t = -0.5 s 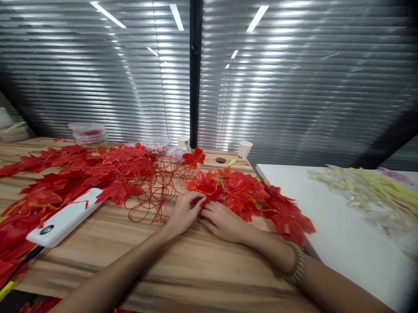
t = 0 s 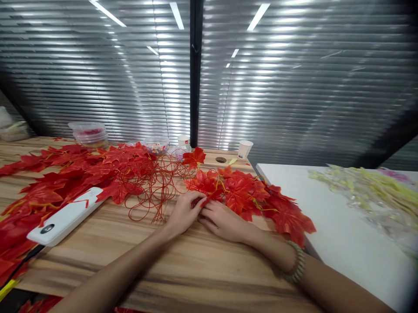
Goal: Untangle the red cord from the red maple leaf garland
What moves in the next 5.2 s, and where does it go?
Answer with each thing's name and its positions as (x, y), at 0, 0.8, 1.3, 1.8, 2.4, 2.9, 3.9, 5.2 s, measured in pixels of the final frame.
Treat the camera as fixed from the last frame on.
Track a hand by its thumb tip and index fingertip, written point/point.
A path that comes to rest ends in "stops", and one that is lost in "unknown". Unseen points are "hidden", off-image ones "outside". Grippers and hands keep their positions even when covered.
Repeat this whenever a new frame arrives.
left hand: (205, 199)/(209, 201) (206, 200)/(209, 203) (206, 200)/(209, 202) (205, 197)/(207, 197) (200, 193)/(202, 192) (200, 195)/(202, 193) (205, 198)/(206, 198) (206, 198)/(209, 200)
right hand: (201, 220)/(195, 216) (200, 220)/(195, 217) (201, 221)/(194, 216) (201, 219)/(194, 213) (205, 211)/(195, 203) (205, 212)/(196, 204) (202, 217)/(195, 214) (202, 220)/(195, 219)

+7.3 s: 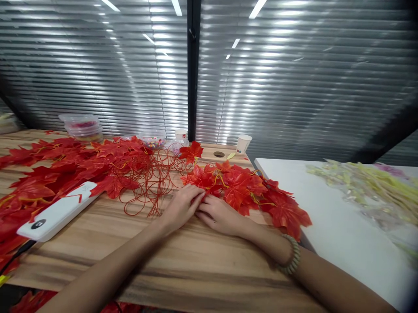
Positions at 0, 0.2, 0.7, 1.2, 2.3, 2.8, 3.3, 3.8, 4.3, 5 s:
left hand: (203, 195)/(206, 198) (203, 196)/(207, 198) (204, 196)/(206, 196) (200, 193)/(206, 191) (198, 194)/(205, 191) (193, 187)/(191, 169) (195, 182)/(189, 159) (195, 185)/(190, 168) (182, 175)/(180, 166) (198, 186)/(199, 182)
right hand: (198, 214)/(192, 214) (198, 214)/(193, 216) (198, 213)/(192, 211) (203, 205)/(196, 200) (210, 192)/(210, 203) (213, 191)/(208, 193) (210, 192)/(206, 197) (213, 191)/(209, 191) (212, 197)/(219, 206) (203, 202)/(201, 204)

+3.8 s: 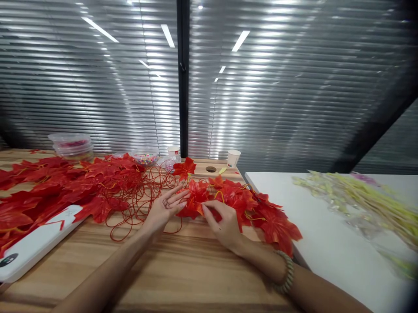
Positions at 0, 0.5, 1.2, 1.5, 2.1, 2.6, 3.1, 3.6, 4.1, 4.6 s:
thin red cord: (144, 203) (145, 203) (144, 204) (145, 204) (142, 204) (144, 204) (145, 203) (144, 203) (144, 204) (152, 206)
red maple leaf garland: (228, 203) (228, 203) (228, 206) (228, 206) (224, 208) (238, 210) stops
red maple leaf sprig: hidden hidden hidden hidden hidden hidden hidden (96, 171) (67, 134) hidden
left hand: (187, 204)/(183, 185) (174, 193)/(173, 184) (191, 205)/(191, 200) (194, 209)/(195, 200) (193, 214)/(194, 205) (130, 174)/(131, 169) (107, 174)/(104, 162) (98, 179)/(100, 169) (52, 121)/(55, 128) unknown
right hand: (205, 209)/(202, 209) (205, 215)/(212, 225) (195, 221)/(194, 224) (193, 222)/(194, 203) (192, 220)/(188, 224) (195, 218)/(191, 226) (190, 226)/(184, 230) (188, 231)/(181, 233) (187, 232)/(184, 237) (190, 229)/(183, 229)

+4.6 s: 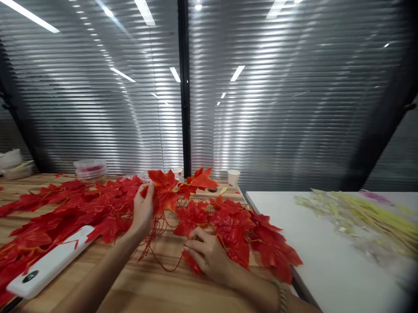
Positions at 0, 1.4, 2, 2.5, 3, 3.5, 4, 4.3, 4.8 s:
right hand: (188, 249)/(182, 250) (201, 232)/(193, 228) (201, 232)/(194, 229) stops

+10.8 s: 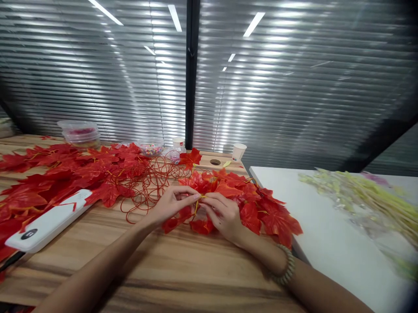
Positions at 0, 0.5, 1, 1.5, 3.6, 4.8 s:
thin red cord: (153, 190) (153, 189) (153, 189) (153, 185) (159, 179) (158, 180)
red maple leaf sprig: (213, 194) (212, 193) (212, 193) (211, 195) hidden (249, 172)
left hand: (200, 199)/(202, 201) (199, 198)/(198, 201) (198, 193)/(197, 198) (176, 173)/(189, 174) (200, 208)/(207, 188) (210, 214)/(212, 215)
right hand: (205, 205)/(201, 203) (211, 201)/(199, 198) (210, 202)/(200, 199) (219, 186)/(217, 185) unknown

